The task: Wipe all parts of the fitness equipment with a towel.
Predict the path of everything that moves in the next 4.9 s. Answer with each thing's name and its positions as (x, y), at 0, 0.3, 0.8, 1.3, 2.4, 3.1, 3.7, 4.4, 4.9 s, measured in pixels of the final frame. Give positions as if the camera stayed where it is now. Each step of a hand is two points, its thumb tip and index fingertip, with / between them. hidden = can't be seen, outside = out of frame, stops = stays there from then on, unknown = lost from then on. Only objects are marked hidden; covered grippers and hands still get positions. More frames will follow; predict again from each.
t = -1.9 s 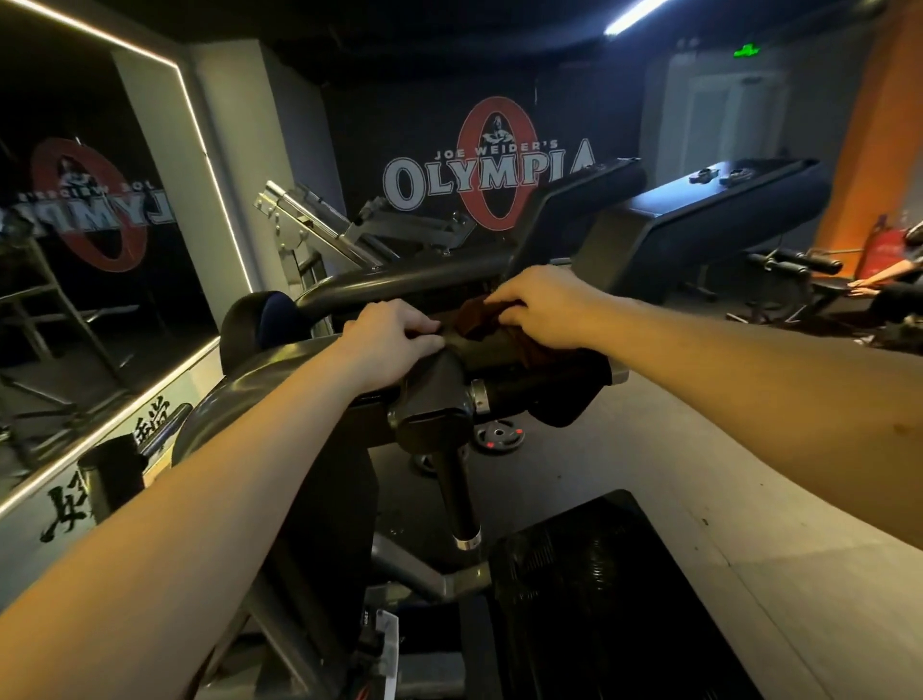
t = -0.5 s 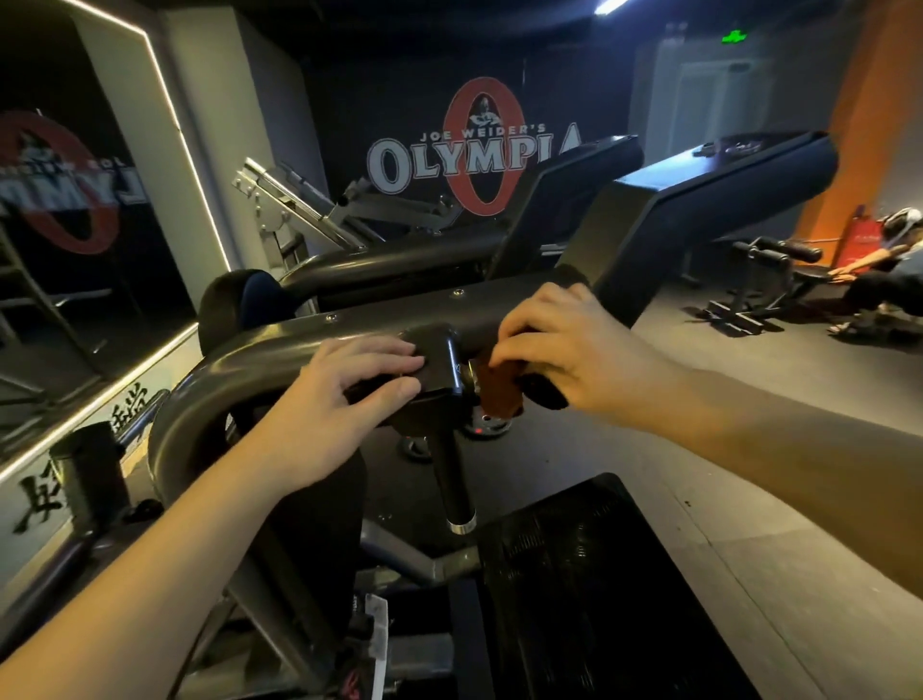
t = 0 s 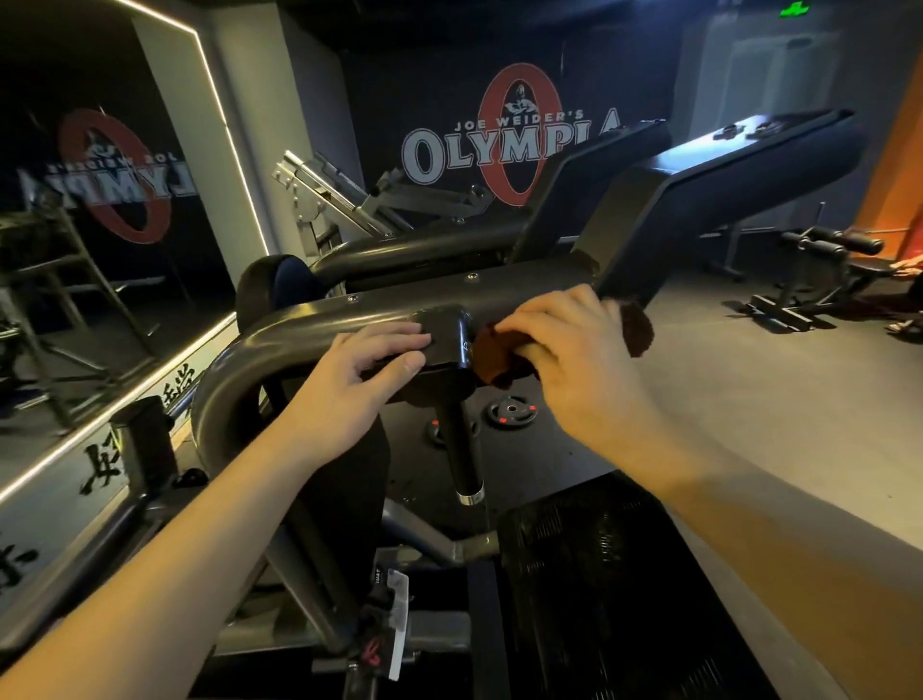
dark reddish-brown towel: (505, 354) (427, 316) (417, 332) (512, 239) (709, 179) (766, 161) (756, 184) (577, 287) (531, 294)
left hand: (420, 352)/(431, 331) (421, 363)/(392, 321) (431, 375)/(384, 310) (511, 201)/(507, 213) (654, 136)/(650, 127) (678, 196)/(664, 160) (654, 208)/(654, 210) (496, 291)/(492, 279) (393, 309)/(392, 284)
right hand: (523, 336)/(499, 318) (441, 307)/(421, 300) (446, 327)/(416, 321) (526, 210)/(505, 203) (686, 149)/(655, 146) (741, 114)/(739, 144) (688, 135)/(709, 168) (539, 253)/(568, 267) (507, 282)/(485, 265)

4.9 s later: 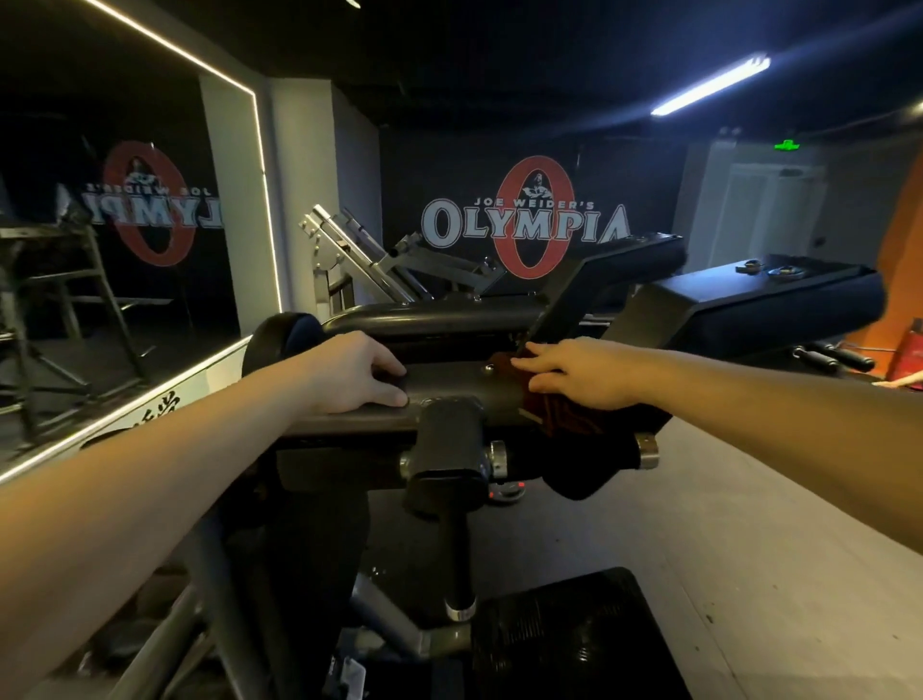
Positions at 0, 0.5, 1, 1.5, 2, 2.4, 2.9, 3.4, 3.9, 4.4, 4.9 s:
dark reddish-brown towel: (548, 395) (506, 400) (421, 405) (359, 440) (352, 415) (254, 423) (278, 415) (234, 457) (319, 481) (309, 524) (287, 569)
left hand: (406, 393)/(408, 365) (355, 403)/(354, 363) (310, 411)/(313, 374) (246, 413)/(250, 386) (208, 429)/(221, 402) (198, 440)/(209, 411) (190, 445)/(202, 416) (190, 446)/(197, 420) (229, 427)/(227, 392) (252, 468)/(242, 427) (286, 555)/(278, 522)
right hand: (526, 381)/(505, 358) (484, 383)/(463, 367) (401, 396)/(396, 373) (319, 432)/(332, 388) (338, 411)/(332, 365) (237, 402)/(250, 398) (276, 398)/(301, 397) (233, 471)/(239, 436) (310, 497)/(331, 457) (313, 539)/(317, 499) (314, 543)/(287, 537)

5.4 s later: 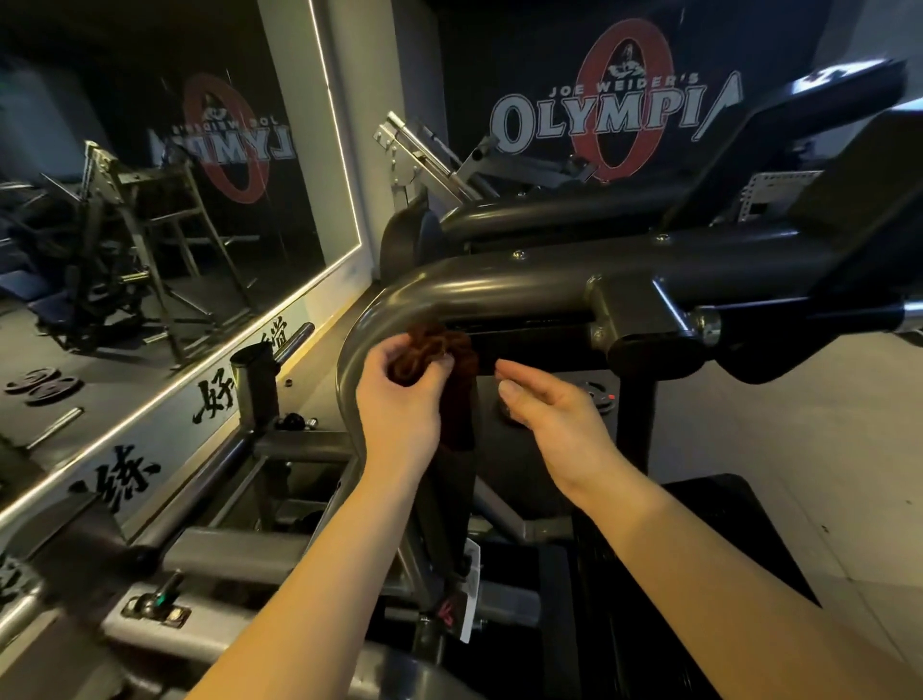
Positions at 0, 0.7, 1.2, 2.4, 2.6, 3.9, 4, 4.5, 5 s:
dark reddish-brown towel: (444, 372) (472, 334) (506, 400) (616, 410) (616, 407) (669, 424) (668, 441) (443, 652) outside
left hand: (445, 353)/(416, 333) (472, 349)/(460, 317) (502, 416)/(505, 384) (660, 413)/(658, 395) (660, 412)/(656, 393) (640, 464)/(648, 427) (639, 493)/(653, 463) (440, 671)/(428, 624) outside
right hand: (505, 389)/(500, 359) (536, 384)/(536, 362) (524, 394)/(520, 372) (690, 349)/(717, 344) (729, 352)/(749, 352) (661, 453)/(673, 431) (653, 478)/(670, 457) (462, 658)/(452, 639) outside

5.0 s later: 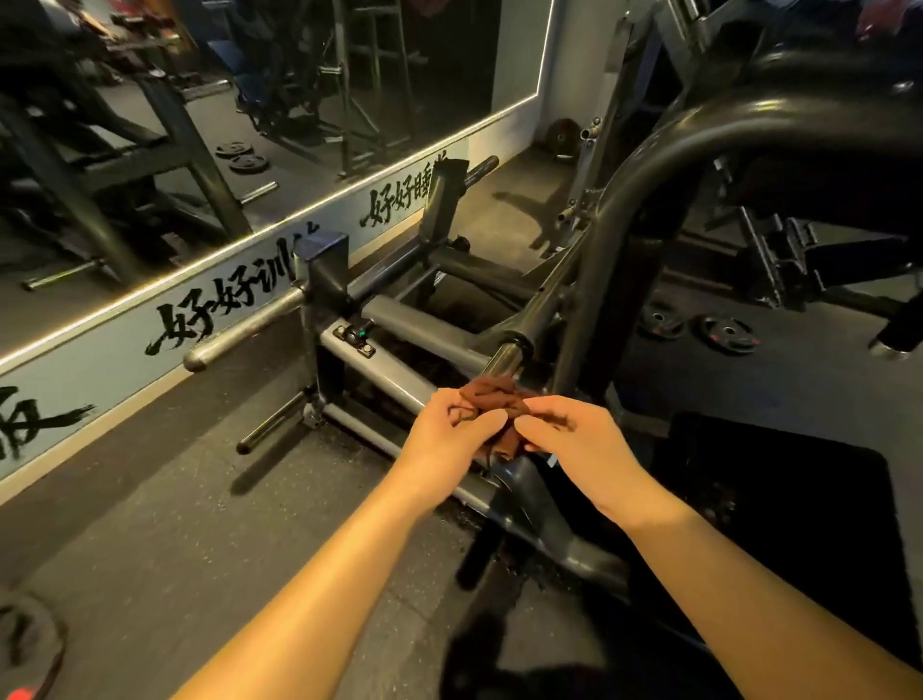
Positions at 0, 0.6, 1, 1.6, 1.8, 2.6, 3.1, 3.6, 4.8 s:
dark reddish-brown towel: (495, 410) (473, 459) (383, 437) (228, 401) (241, 393) (384, 323) (422, 292) (430, 268) (529, 217)
left hand: (507, 411)/(494, 396) (464, 440)/(447, 434) (347, 434)/(348, 421) (204, 376)/(217, 399) (223, 368)/(237, 368) (384, 296)/(365, 305) (429, 265)/(419, 272) (447, 234)/(449, 236) (552, 190)/(554, 189)
right hand: (519, 420)/(509, 408) (493, 444)/(477, 425) (400, 419)/(389, 402) (245, 386)/(239, 370) (267, 380)/(263, 366) (411, 330)/(416, 311) (434, 312)/(432, 314) (461, 280)/(455, 281) (544, 200)/(549, 197)

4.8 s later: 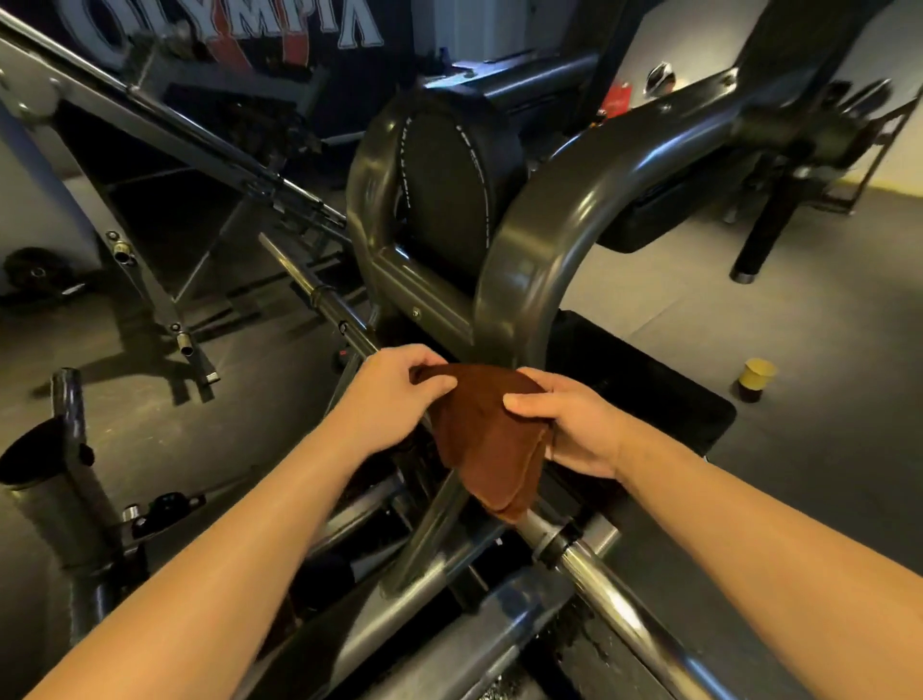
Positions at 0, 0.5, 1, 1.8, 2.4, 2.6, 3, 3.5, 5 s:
dark reddish-brown towel: (487, 430) (634, 207) (615, 178) (602, 149) (567, 168) (542, 215) (517, 262) (553, 238) (494, 382)
left hand: (454, 374)/(455, 372) (543, 242)/(514, 201) (535, 275)/(504, 225) (519, 322)/(485, 276) (512, 336)/(483, 283) (495, 322)/(481, 282) (530, 288)/(513, 237) (566, 272)/(538, 215) (497, 383)/(494, 363)
right hand: (502, 400)/(492, 389) (685, 155)/(689, 132) (620, 159)/(603, 132) (582, 167)/(582, 137) (559, 168)/(554, 150) (522, 259)/(509, 246) (533, 251)/(507, 247) (600, 258)/(608, 201) (552, 393)/(545, 361)

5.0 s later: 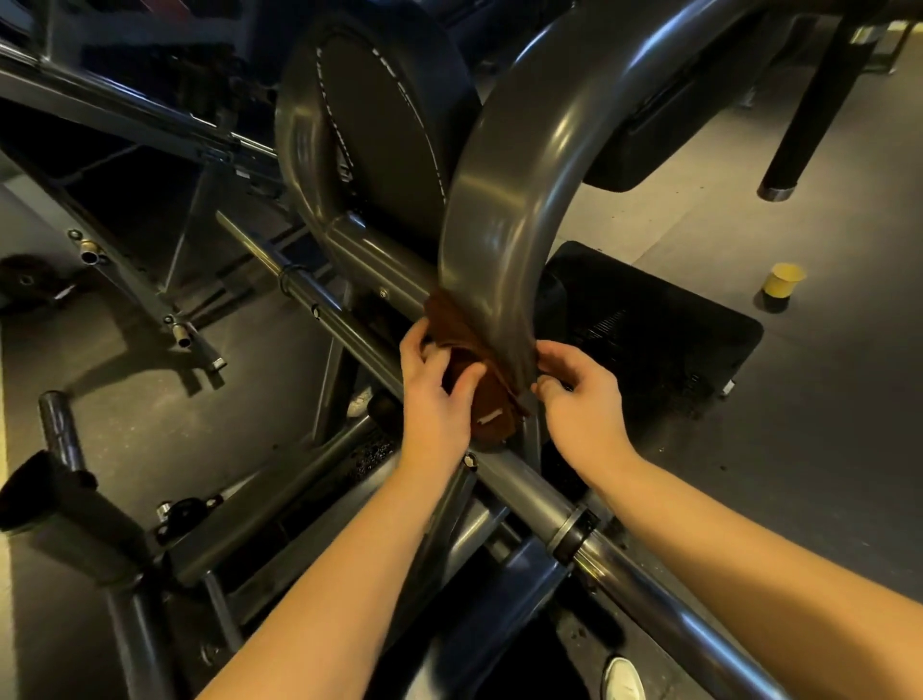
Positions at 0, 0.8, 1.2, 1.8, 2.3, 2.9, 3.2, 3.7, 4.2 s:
dark reddish-brown towel: (476, 372) (556, 475) (528, 486) (496, 461) (535, 501) (673, 623) (594, 557) (741, 681) (746, 693)
left hand: (479, 374)/(473, 350) (510, 457)/(514, 420) (482, 476)/(468, 430) (475, 473)/(467, 423) (499, 478)/(488, 430) (553, 515)/(559, 484) (555, 512)/(559, 484) (645, 585)/(651, 575) (607, 569)/(609, 532)
right hand: (544, 378)/(533, 340) (563, 442)/(554, 439) (556, 522)/(546, 510) (502, 469)/(495, 424) (544, 503)/(525, 476) (678, 654)/(661, 608) (588, 606)/(581, 577) outside outside

